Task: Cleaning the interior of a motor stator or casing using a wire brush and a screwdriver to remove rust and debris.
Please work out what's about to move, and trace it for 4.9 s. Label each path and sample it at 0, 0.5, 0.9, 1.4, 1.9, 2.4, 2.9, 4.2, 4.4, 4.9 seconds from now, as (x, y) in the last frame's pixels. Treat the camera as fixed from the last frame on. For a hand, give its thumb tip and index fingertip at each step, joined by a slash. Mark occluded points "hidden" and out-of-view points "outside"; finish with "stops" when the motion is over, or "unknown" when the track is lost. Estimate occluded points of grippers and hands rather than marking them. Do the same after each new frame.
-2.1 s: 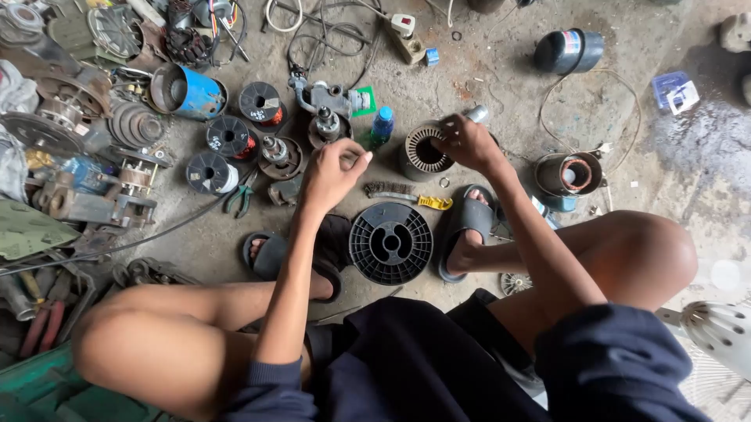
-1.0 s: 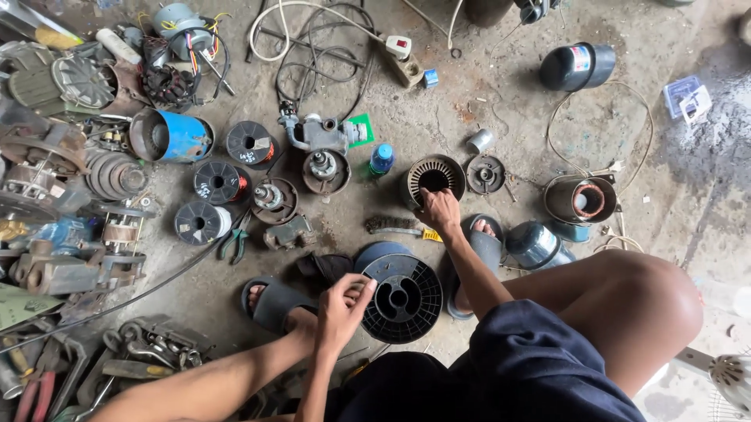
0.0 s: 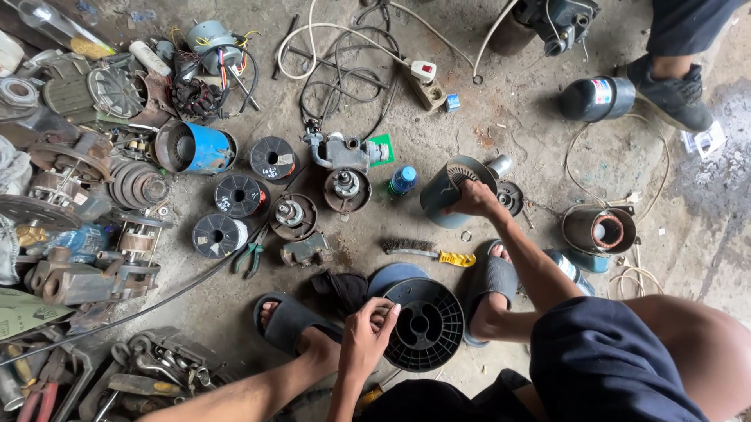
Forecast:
grey-blue cylindrical motor stator casing: (456, 191) (453, 217) (441, 217) (439, 292) (437, 314) (432, 325) (432, 327) (441, 319) (437, 309) (431, 311)
left hand: (399, 310)/(394, 312) (402, 308)/(394, 305) (364, 280)/(365, 291) (365, 277)/(374, 288) (393, 286)/(404, 273) (413, 293)/(405, 279) (393, 304)/(398, 286) (406, 287)/(408, 279) (402, 283)/(408, 276) (411, 277)/(411, 271)
right hand: (447, 214)/(455, 193) (447, 219)/(449, 212) (441, 251)/(460, 224) (444, 330)/(443, 306) (435, 333)/(435, 317) (451, 294)/(475, 264) (465, 303)/(471, 305) (453, 263)/(454, 241) (454, 264)/(457, 242) (451, 240)/(455, 229)

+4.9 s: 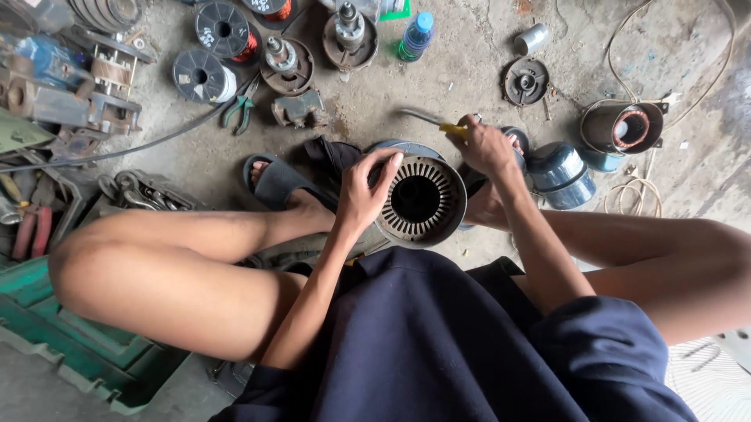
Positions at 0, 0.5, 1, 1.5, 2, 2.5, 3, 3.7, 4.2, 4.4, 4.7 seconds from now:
wire brush with yellow handle: (441, 124) (550, 216) (452, 276) (453, 302) (415, 238) (412, 220) (417, 221) (438, 228) (438, 219) (431, 214) (422, 210)
left hand: (401, 160)/(403, 155) (380, 163)/(399, 157) (391, 165)/(403, 153) (388, 160)/(399, 152) (393, 158)/(406, 149) (395, 161)/(405, 148) (396, 161)/(408, 150) (400, 171)/(411, 160) (407, 171)/(417, 160) stops
right hand: (455, 138)/(463, 127) (628, 207)/(636, 188) (509, 230)/(528, 212) (485, 214)/(476, 231) (488, 188)/(458, 205) (426, 178)/(421, 203) (418, 185)/(414, 211) (424, 205)/(426, 230) (425, 191)/(425, 217) (416, 197)/(422, 216) (405, 200)/(419, 220)

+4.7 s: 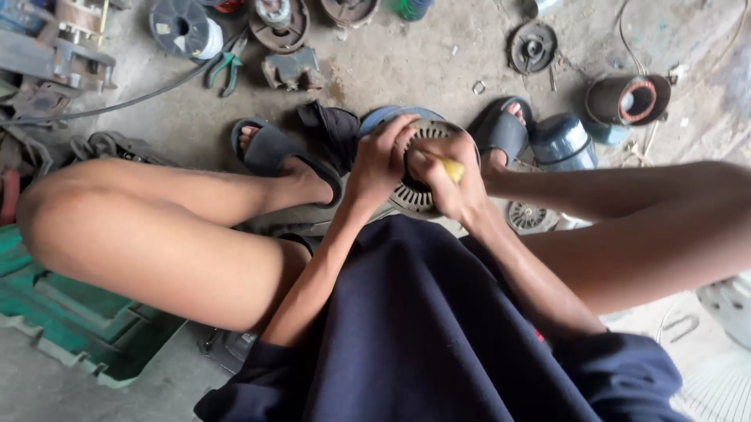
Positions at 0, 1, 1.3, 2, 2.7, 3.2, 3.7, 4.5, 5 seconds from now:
grey-blue cylindrical motor stator casing: (425, 164) (424, 166) (424, 166) (422, 169) (419, 172) (421, 172) (423, 178) (421, 170) (413, 154)
wire brush with yellow handle: (441, 164) (378, 170) (365, 168) (396, 172) (431, 162) (620, 91) (458, 81) stops
left hand: (411, 129)/(421, 118) (405, 138)/(419, 114) (398, 145)/(416, 113) (399, 142)/(419, 119) (405, 132)/(421, 118) (406, 137)/(419, 126) (361, 118)/(395, 124) (356, 160)/(396, 195) (362, 146)/(388, 166)
right hand: (415, 160)/(428, 184) (475, 190)/(525, 192) (483, 168)/(510, 188) (457, 184)/(478, 187) (446, 189)/(470, 185) (636, 144)/(616, 149) (487, 108)/(476, 126) (443, 156)/(449, 125) (437, 163)/(414, 139)

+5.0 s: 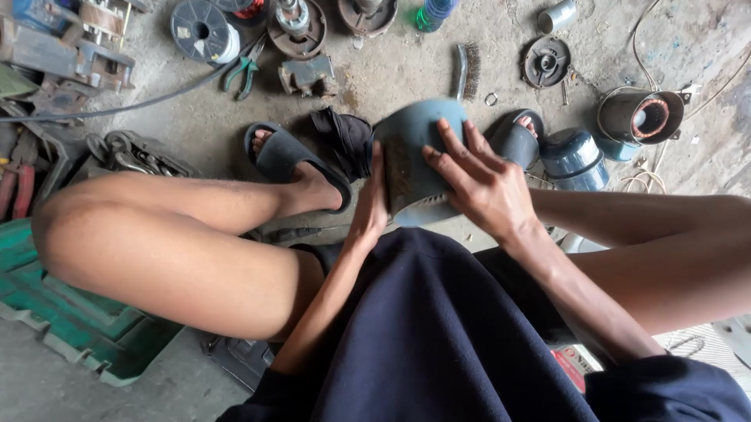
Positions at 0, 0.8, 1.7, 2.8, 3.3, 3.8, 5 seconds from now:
grey-blue cylindrical motor stator casing: (425, 161) (422, 166) (433, 150) (456, 142) (490, 145) (500, 146) (474, 151)
wire brush with yellow handle: (462, 82) (462, 82) (468, 82) (553, 173) (571, 251) (555, 239) (603, 221)
left hand: (376, 152)/(399, 172) (428, 150)/(371, 127) (438, 169)/(385, 110) (462, 134)/(409, 89) (496, 147)/(462, 99) (477, 200)/(496, 98) (477, 151)/(470, 76)
right hand: (448, 170)/(427, 146) (435, 180)/(432, 172) (453, 116)/(470, 119) (547, 213)/(526, 234) (524, 269)/(527, 265) (501, 250)/(503, 248) (513, 246)/(539, 228)

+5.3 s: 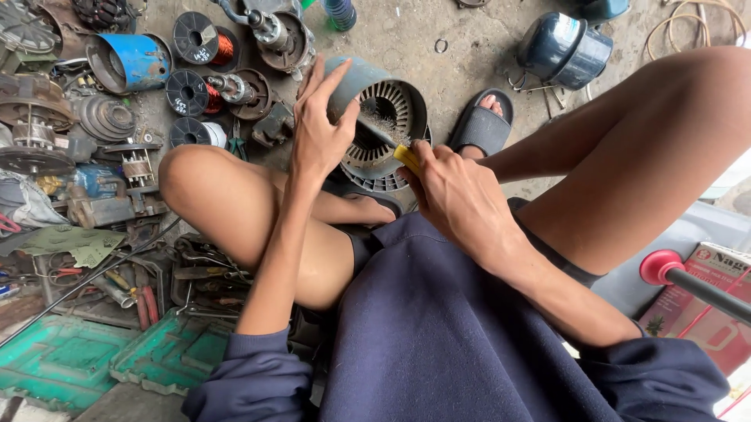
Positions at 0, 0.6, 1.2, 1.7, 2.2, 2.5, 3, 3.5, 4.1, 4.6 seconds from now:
grey-blue cylindrical motor stator casing: (374, 114) (360, 121) (379, 112) (377, 111) (377, 108) (375, 102) (378, 109) (377, 111) (372, 111) (376, 117)
wire brush with yellow handle: (393, 144) (398, 156) (401, 135) (405, 154) (398, 142) (395, 137) (407, 150) (395, 149) (394, 130) (425, 148)
left hand: (356, 106)/(348, 63) (348, 108)/(348, 81) (386, 112)/(396, 89) (383, 111)/(391, 90) (385, 114)/(398, 91) (399, 115)/(405, 96) (390, 109)/(393, 90) (380, 111)/(391, 88) (380, 105)/(380, 86) (382, 112)/(387, 85)
right hand: (412, 170)/(430, 155) (421, 172)/(450, 182) (408, 148)/(430, 158) (421, 173)/(441, 171) (410, 160)/(429, 157) (411, 154)/(420, 142) (422, 174)/(439, 163) (416, 172)/(423, 165) (408, 146)/(420, 151) (445, 168)/(466, 164)

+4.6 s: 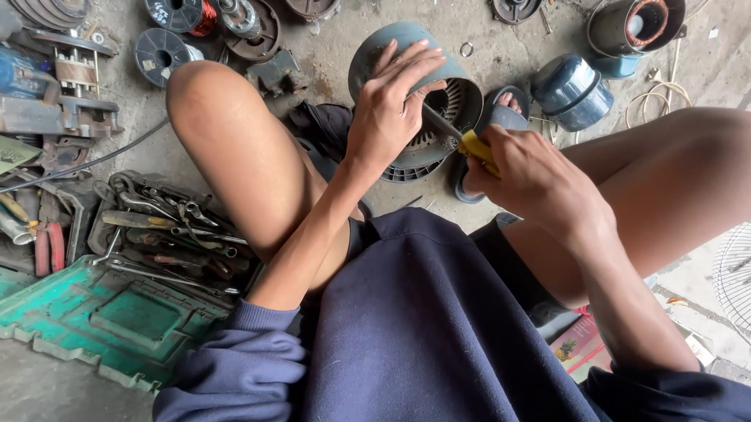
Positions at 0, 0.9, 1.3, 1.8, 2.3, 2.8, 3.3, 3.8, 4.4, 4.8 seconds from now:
wire brush with yellow handle: (460, 137) (442, 128) (436, 136) (448, 146) (442, 151) (441, 146) (440, 161) (475, 173) (482, 158) (471, 149)
left hand: (419, 89)/(440, 60) (449, 90)/(452, 54) (419, 93)/(448, 57) (437, 93)/(454, 66) (436, 110)/(464, 91) (440, 103)/(465, 89) (438, 108)/(466, 83) (426, 85)/(443, 57) (424, 83)/(443, 53) (421, 84)/(439, 58)
right hand: (476, 163)/(497, 163) (446, 145)/(455, 167) (450, 157)/(466, 164) (450, 160)/(466, 167) (440, 170)/(451, 176) (438, 161)/(443, 174) (443, 182)/(452, 194) (488, 202)/(514, 212) (501, 210)/(511, 190) (490, 190)/(498, 166)

